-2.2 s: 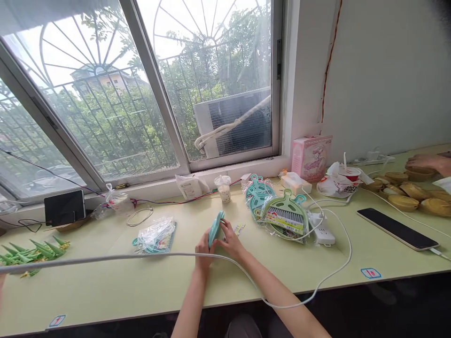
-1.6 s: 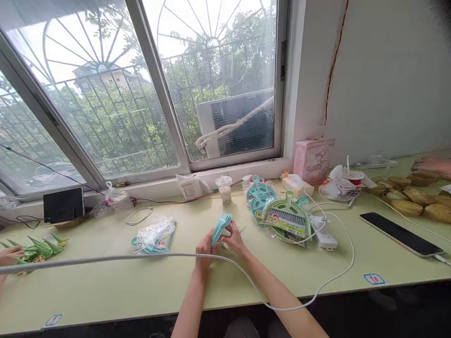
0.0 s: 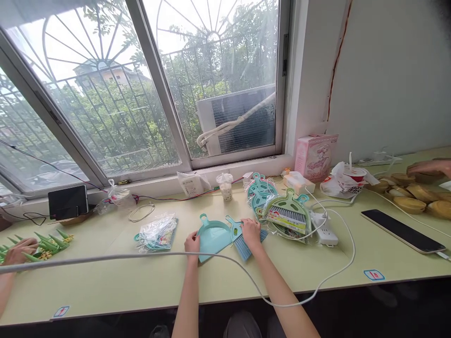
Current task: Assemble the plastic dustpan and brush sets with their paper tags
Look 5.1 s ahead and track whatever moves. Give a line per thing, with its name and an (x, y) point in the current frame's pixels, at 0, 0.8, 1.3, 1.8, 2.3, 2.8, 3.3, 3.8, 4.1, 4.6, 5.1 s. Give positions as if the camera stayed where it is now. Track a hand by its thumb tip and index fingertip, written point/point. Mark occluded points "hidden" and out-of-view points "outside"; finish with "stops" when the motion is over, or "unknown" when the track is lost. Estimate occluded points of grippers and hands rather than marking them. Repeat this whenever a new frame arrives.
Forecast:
teal plastic dustpan: (212, 238) (221, 242) (221, 241) (220, 240) (198, 224) (199, 225) (200, 225) (210, 227) (215, 226) stops
teal hand brush: (244, 238) (222, 240) (221, 239) (221, 238) (201, 224) (202, 226) (202, 226) (210, 228) (216, 226) stops
colorful paper tag: (234, 231) (234, 231) (234, 231) (234, 231) (234, 231) (234, 231) (230, 235) (223, 232) (226, 228) (226, 229) (223, 230)
left hand: (198, 235)/(200, 232) (213, 230)/(214, 224) (214, 230)/(214, 226) (213, 229)/(214, 228) (197, 228)/(195, 226) (195, 229)/(194, 226) (196, 230)/(194, 226) (203, 229)/(203, 226) (214, 232)/(209, 223) (218, 235)/(208, 221) (217, 235)/(210, 222)
right hand: (243, 225)/(241, 221) (226, 224)/(227, 222) (226, 225)/(226, 226) (225, 222)/(226, 228) (236, 229)/(233, 225) (237, 228)/(235, 219) (233, 228)/(229, 222) (222, 229)/(223, 218) (226, 223)/(230, 224) (227, 224)/(232, 228) (223, 224)/(225, 225)

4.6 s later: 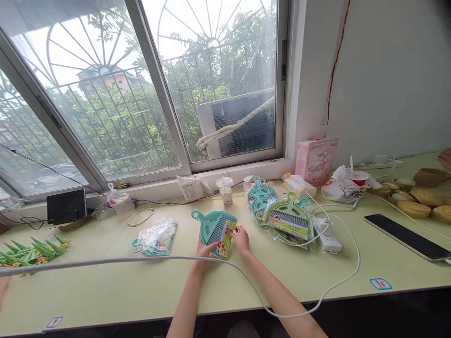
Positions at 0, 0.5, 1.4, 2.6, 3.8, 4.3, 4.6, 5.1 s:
teal plastic dustpan: (216, 231) (216, 231) (216, 231) (223, 223) (225, 236) (223, 237) (219, 236) (219, 226)
teal hand brush: (216, 230) (216, 230) (215, 230) (222, 222) (224, 235) (222, 236) (219, 235) (219, 225)
colorful paper tag: (226, 238) (224, 238) (222, 236) (227, 227) (232, 236) (230, 237) (227, 237) (226, 230)
clear plastic bag: (157, 235) (157, 235) (157, 235) (157, 235) (186, 244) (187, 233) (198, 221) (196, 213)
left hand: (218, 241)/(208, 226) (217, 240)/(210, 227) (216, 240)/(211, 227) (169, 250)/(175, 245) (198, 241)/(200, 242) (192, 236)/(192, 233) (207, 235)/(210, 232) (188, 231)/(185, 227)

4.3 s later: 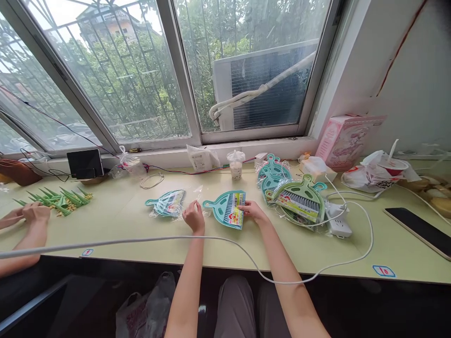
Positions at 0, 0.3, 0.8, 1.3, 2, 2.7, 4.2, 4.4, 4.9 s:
teal plastic dustpan: (228, 208) (225, 207) (225, 198) (224, 199) (224, 196) (229, 192) (224, 195) (226, 195) (219, 195)
teal hand brush: (228, 207) (225, 206) (225, 197) (224, 197) (224, 195) (229, 191) (225, 194) (226, 194) (220, 195)
colorful paper tag: (237, 209) (233, 209) (232, 203) (231, 204) (230, 202) (235, 197) (230, 201) (230, 199) (223, 198)
clear plastic bag: (194, 200) (206, 190) (204, 183) (217, 180) (216, 182) (227, 186) (224, 194) (225, 193) (219, 196)
left hand: (198, 203)/(198, 200) (213, 204)/(216, 202) (195, 198)/(192, 194) (222, 207)/(224, 204) (211, 199)/(206, 192) (222, 206)/(226, 200) (228, 206)/(225, 198) (231, 208)/(228, 200) (217, 207)/(216, 202)
right hand: (236, 208)/(236, 204) (233, 207)/(234, 204) (233, 202)/(234, 200) (232, 201)/(234, 200) (234, 200)/(236, 200) (237, 197)/(239, 196) (234, 199)/(235, 195) (236, 197)/(237, 194) (247, 194)/(245, 186)

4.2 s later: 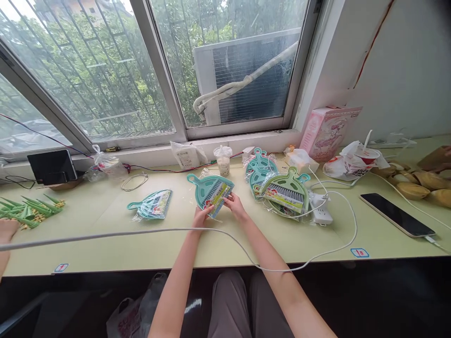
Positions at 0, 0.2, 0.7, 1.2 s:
left hand: (215, 205)/(212, 196) (219, 207)/(216, 198) (205, 206)/(204, 201) unknown
right hand: (221, 197)/(222, 192) (223, 195)/(224, 191) (234, 191)/(232, 183) (227, 195)/(228, 196)

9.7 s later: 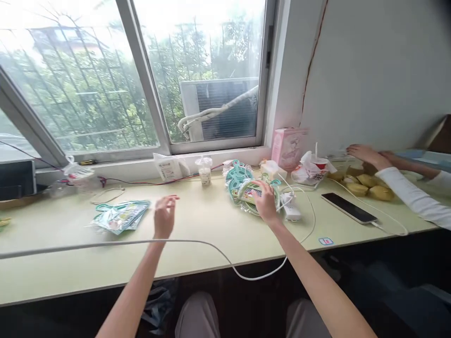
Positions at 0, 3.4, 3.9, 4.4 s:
green dustpan and brush set: (256, 194) (200, 205) (197, 200) (195, 196)
colorful paper tag: hidden (203, 211) (200, 207) (197, 202)
clear plastic bag: (254, 196) (197, 205) (195, 200) (193, 196)
left hand: (176, 201)/(180, 200) (185, 204)/(185, 207) unknown

